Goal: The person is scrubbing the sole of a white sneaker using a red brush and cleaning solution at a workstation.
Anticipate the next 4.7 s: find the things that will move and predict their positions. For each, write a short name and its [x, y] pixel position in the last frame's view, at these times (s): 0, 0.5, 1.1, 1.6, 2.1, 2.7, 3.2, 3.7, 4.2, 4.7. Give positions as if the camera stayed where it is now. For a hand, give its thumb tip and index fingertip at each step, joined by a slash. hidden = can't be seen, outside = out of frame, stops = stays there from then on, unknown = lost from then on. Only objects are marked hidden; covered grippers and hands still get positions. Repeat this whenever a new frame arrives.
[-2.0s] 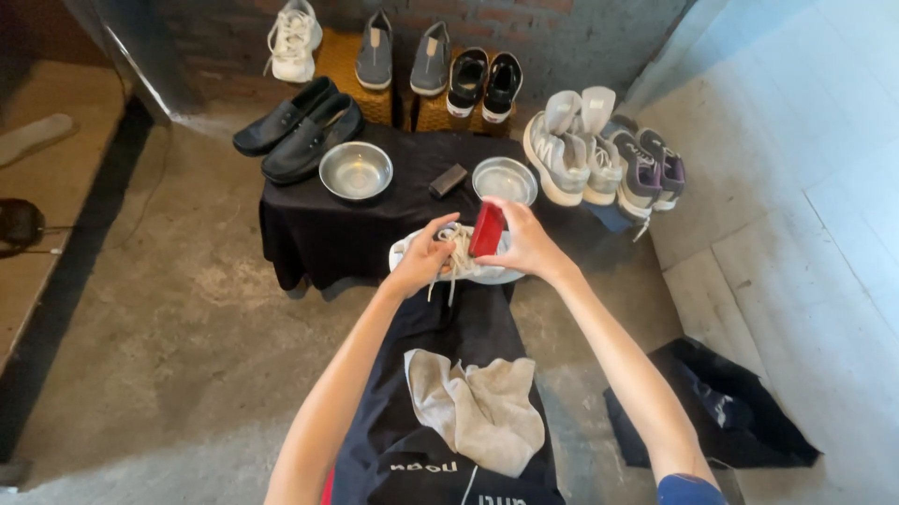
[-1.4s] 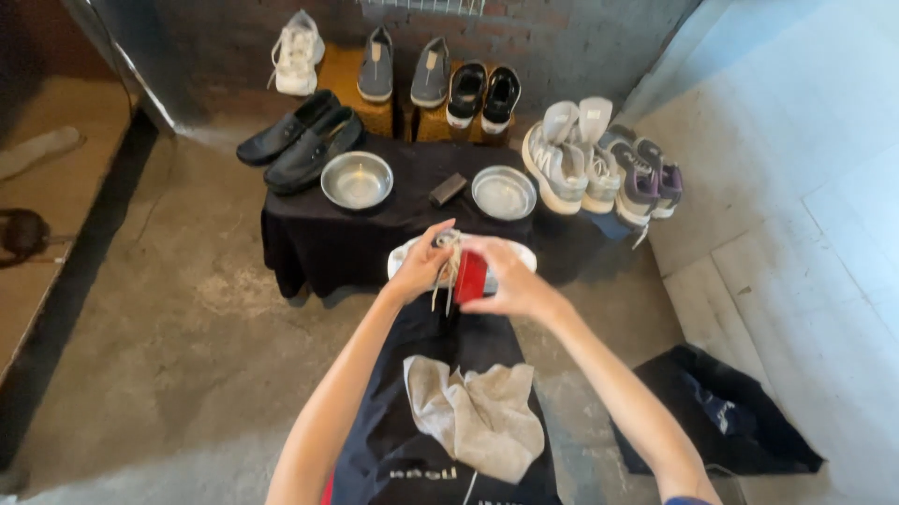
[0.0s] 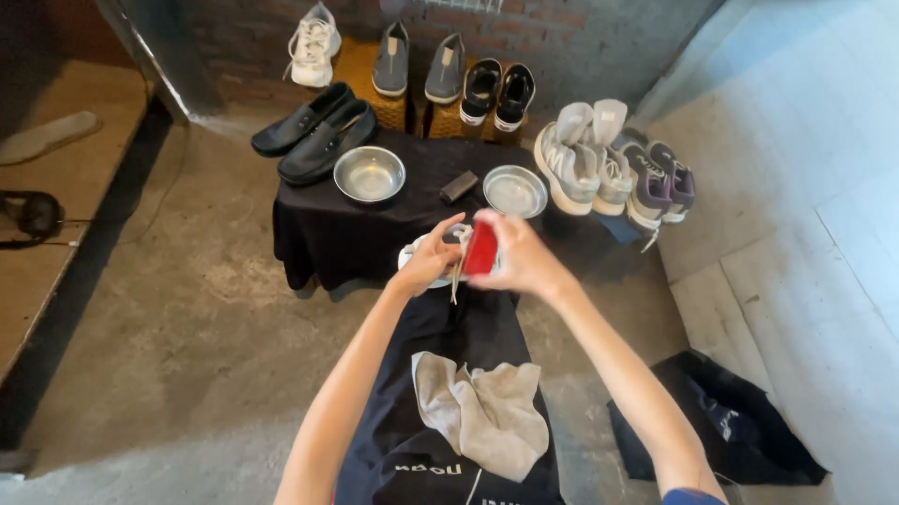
red scrub brush: [482, 250] [484, 254] [488, 224] [475, 263] [488, 242] [498, 234] [473, 268] [488, 233] [491, 235] [470, 264]
left hand: [462, 254]/[464, 214] [465, 255]/[461, 216] [460, 265]/[462, 212] [459, 263]/[462, 213] [458, 269]/[468, 212] [460, 269]/[471, 215] [458, 268]/[467, 216] [457, 268]/[463, 213] [459, 270]/[463, 210] [450, 272]/[458, 215]
right hand: [472, 291]/[478, 218] [470, 297]/[485, 219] [473, 259]/[487, 190] [467, 308]/[463, 226] [472, 278]/[489, 209] [478, 264]/[509, 207] [462, 307]/[475, 238] [472, 269]/[490, 203] [467, 259]/[498, 208] [456, 301]/[471, 235]

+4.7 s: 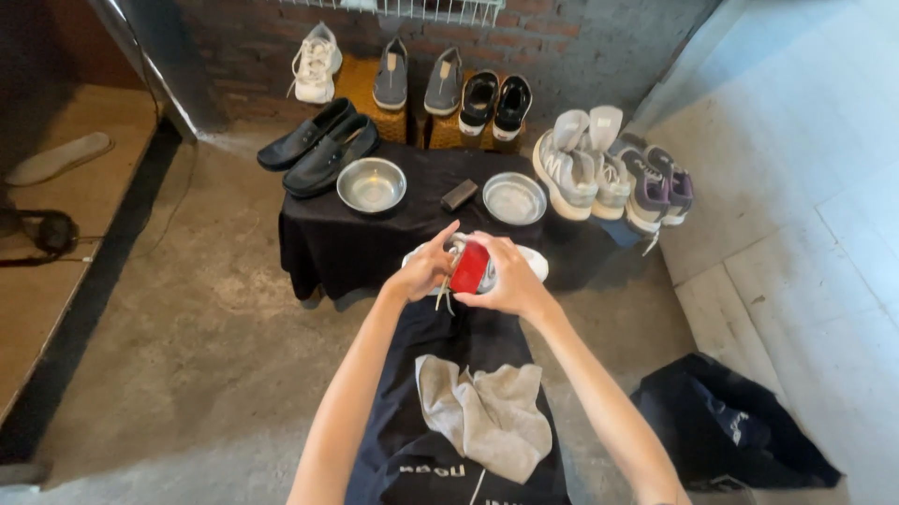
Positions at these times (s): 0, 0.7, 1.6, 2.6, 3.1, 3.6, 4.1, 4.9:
red scrub brush: [469, 268] [466, 261] [489, 245] [482, 275] [493, 272] [509, 252] [517, 249] [519, 242]
right hand: [456, 304]/[469, 239] [457, 302]/[455, 226] [471, 278]/[485, 214] [465, 306]/[484, 247] [478, 305]/[492, 246] [489, 286]/[510, 225] [493, 275]/[518, 220] [501, 276]/[519, 208]

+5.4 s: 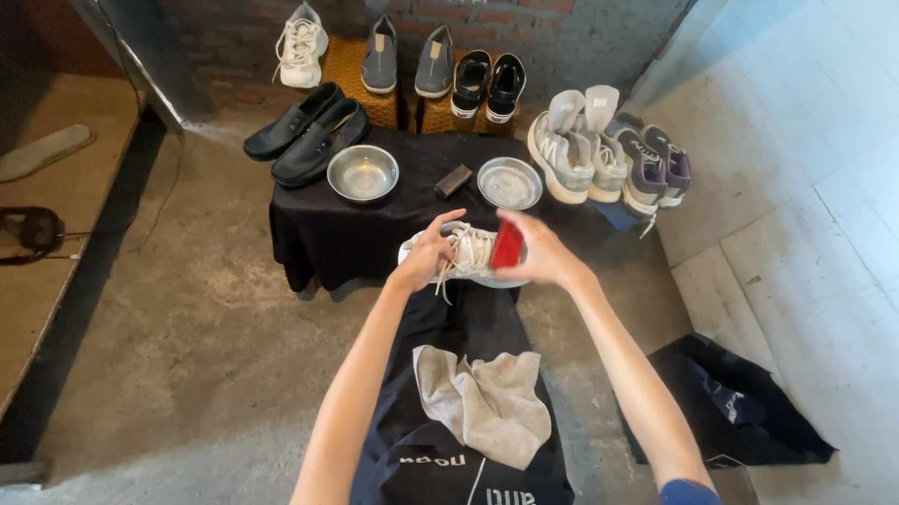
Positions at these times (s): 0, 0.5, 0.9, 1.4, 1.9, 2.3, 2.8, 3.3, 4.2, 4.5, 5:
red scrub brush: [507, 245] [507, 256] [505, 251] [502, 248] [483, 243] [486, 234] [490, 230] [495, 234] [491, 224] [486, 226] [465, 226]
left hand: [450, 262]/[465, 210] [451, 259]/[465, 210] [450, 260]/[466, 212] [456, 253]/[452, 209] [460, 245]/[441, 193] [461, 249]/[446, 200] [463, 248]/[430, 205] [467, 259]/[447, 201] stops
right hand: [493, 283]/[498, 211] [504, 294]/[493, 219] [501, 292]/[491, 213] [487, 288]/[493, 209] [466, 283]/[479, 205] [468, 275]/[483, 201] [462, 243]/[492, 207] [472, 238]/[509, 214] [461, 236]/[500, 197] [458, 235]/[499, 198] [437, 235]/[486, 203]

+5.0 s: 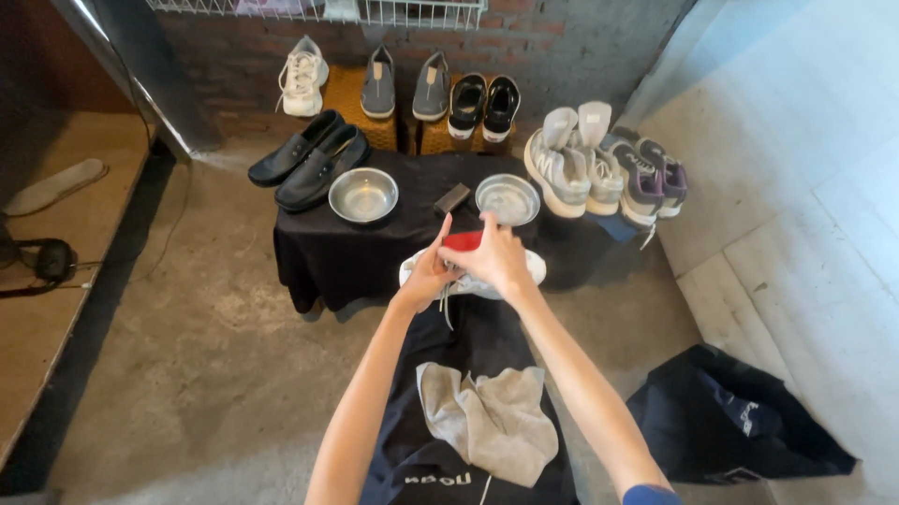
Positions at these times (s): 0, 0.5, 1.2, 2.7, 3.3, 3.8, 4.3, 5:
red scrub brush: [464, 243] [475, 230] [499, 248] [532, 211] [531, 204] [503, 190] [505, 177] [513, 186]
left hand: [467, 273]/[448, 216] [465, 274]/[443, 218] [468, 273]/[444, 213] [466, 269]/[452, 222] [446, 266]/[432, 233] stops
right hand: [436, 252]/[484, 219] [450, 234]/[505, 210] [474, 255]/[520, 227] [503, 226]/[546, 180] [509, 212]/[544, 186] [487, 201]/[516, 172] [486, 179]/[522, 162] [494, 195]/[528, 166]

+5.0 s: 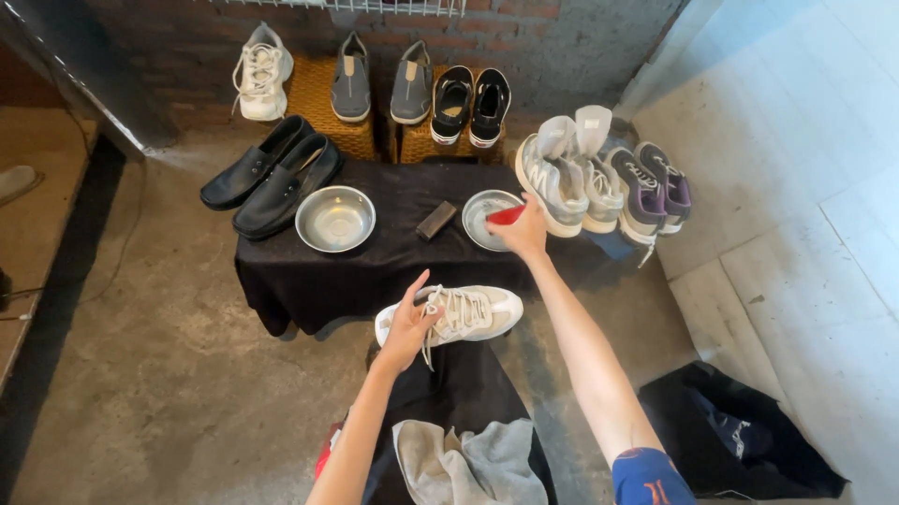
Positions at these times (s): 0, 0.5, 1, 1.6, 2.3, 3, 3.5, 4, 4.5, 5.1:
red scrub brush: [506, 216] [507, 216] [507, 234] [468, 314] [478, 303] [481, 303] [459, 304] [474, 308] [474, 304] [467, 304]
left hand: [438, 313]/[422, 274] [438, 314]/[423, 276] [443, 320]/[419, 273] [454, 334]/[425, 275] [452, 328]/[425, 272] [452, 326]/[437, 276] [459, 329]/[433, 272] [450, 330]/[425, 274] stops
right hand: [485, 227]/[523, 193] [493, 230]/[522, 190] [482, 243]/[520, 216] [439, 322]/[484, 287] [452, 307]/[501, 280] [456, 307]/[503, 281] [427, 312]/[477, 274] [444, 310]/[497, 285] [441, 308]/[496, 285] [436, 309]/[490, 283]

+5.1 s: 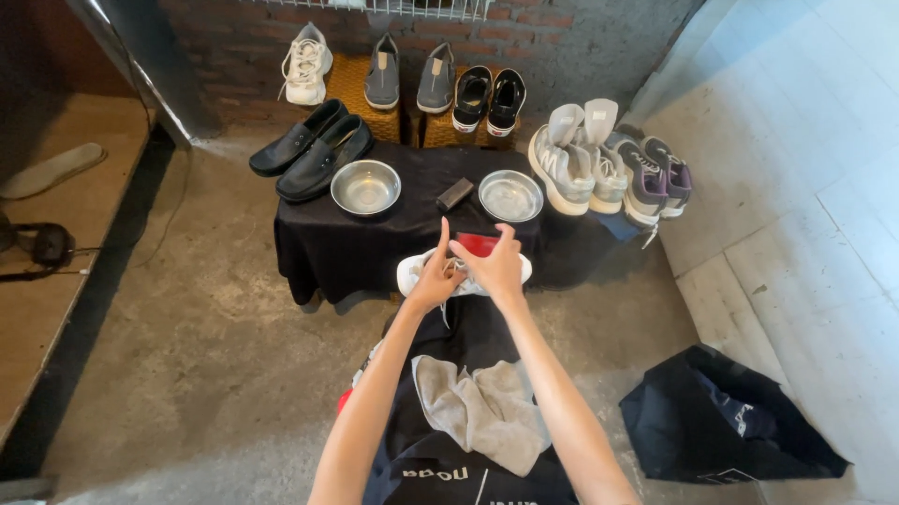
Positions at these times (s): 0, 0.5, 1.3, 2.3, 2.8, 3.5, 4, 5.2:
right hand: [451, 244]/[498, 229] [465, 249]/[510, 234] [449, 247]/[495, 228] [440, 247]/[489, 227] [466, 252]/[516, 236] [465, 251]/[519, 234] [444, 256]/[494, 227] [463, 251]/[513, 230]

